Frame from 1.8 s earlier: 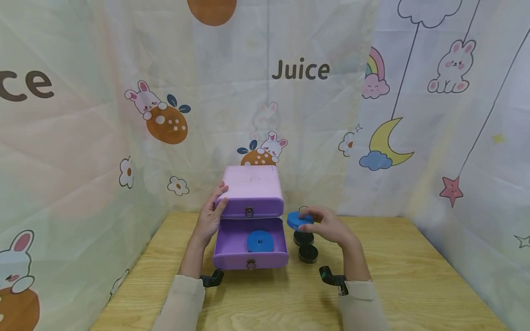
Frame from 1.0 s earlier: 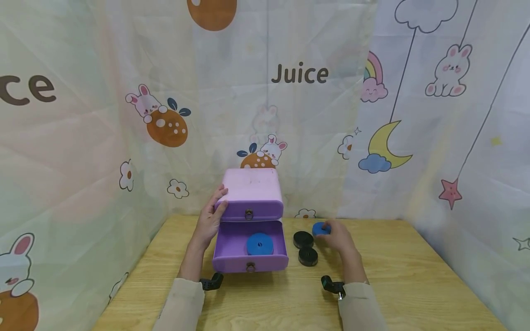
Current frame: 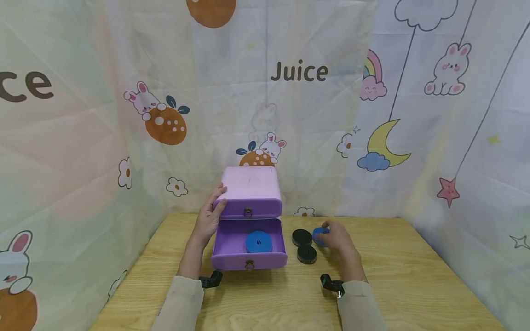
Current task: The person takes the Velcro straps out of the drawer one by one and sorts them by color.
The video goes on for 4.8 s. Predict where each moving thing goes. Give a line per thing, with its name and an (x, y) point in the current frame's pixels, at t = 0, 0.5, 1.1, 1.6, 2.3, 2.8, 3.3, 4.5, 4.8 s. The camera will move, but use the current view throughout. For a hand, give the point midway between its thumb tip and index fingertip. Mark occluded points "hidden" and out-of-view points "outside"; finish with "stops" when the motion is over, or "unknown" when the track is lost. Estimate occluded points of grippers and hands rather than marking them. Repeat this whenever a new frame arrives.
blue Velcro strap roll: (258, 243) (258, 243) (258, 243) (258, 243) (258, 243) (259, 243) (258, 243) (261, 237) (266, 235)
right hand: (321, 232) (312, 208) (294, 211) (278, 224) (262, 236) (259, 246) (261, 250) (261, 242) (266, 241)

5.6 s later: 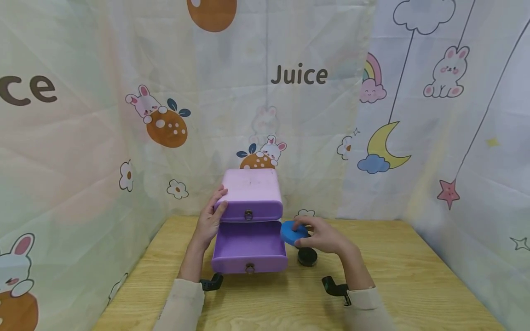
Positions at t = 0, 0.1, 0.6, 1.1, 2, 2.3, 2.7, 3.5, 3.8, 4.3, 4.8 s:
blue Velcro strap roll: (294, 233) (299, 232) (319, 238) (332, 251) (330, 258) stops
right hand: (296, 240) (300, 239) (320, 241) (333, 254) (333, 260) (334, 261) (334, 260) (296, 229) (272, 258) (252, 294) (252, 294)

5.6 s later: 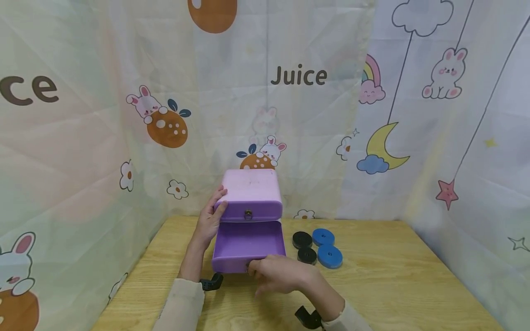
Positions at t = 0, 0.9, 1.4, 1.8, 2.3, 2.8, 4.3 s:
purple plastic drawer: (249, 252) (250, 241) (250, 232) stops
right hand: (254, 292) (251, 263) (252, 252) (254, 253) (254, 249) (251, 264) (255, 267)

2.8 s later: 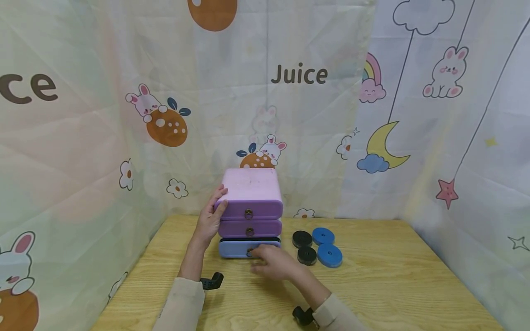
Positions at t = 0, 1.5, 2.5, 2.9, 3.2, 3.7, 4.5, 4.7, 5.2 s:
light blue plastic drawer: (250, 249) (250, 252) (250, 254) (249, 262) stops
right hand: (251, 264) (255, 266) (256, 269) (255, 285) (251, 289) (252, 253) (258, 263) (258, 263) (265, 259)

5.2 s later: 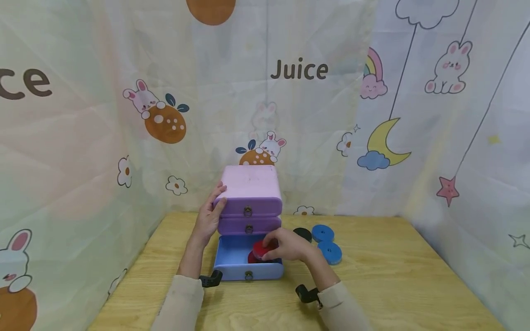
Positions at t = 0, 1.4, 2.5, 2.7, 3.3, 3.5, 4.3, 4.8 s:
red Velcro strap roll: (263, 249) (329, 220) (344, 232) stops
right hand: (265, 256) (329, 224) (345, 236) (345, 236) (345, 232) (339, 223) (297, 216) (275, 234)

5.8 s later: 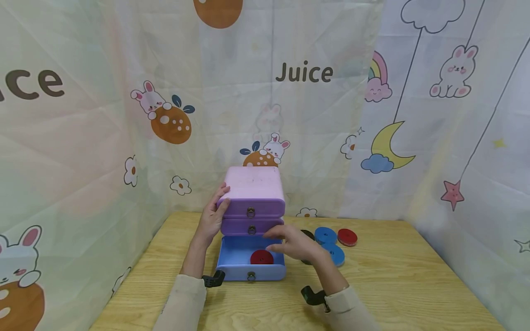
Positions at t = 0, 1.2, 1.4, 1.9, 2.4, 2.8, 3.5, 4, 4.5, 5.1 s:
red Velcro strap roll: (262, 258) (261, 257) (261, 256) (261, 255) (260, 254) (261, 253) (278, 244) (297, 238) (312, 234) (328, 234)
right hand: (266, 245) (260, 261) (261, 264) (267, 260) (263, 261) (264, 260) (280, 250) (300, 242) (314, 238) (328, 239)

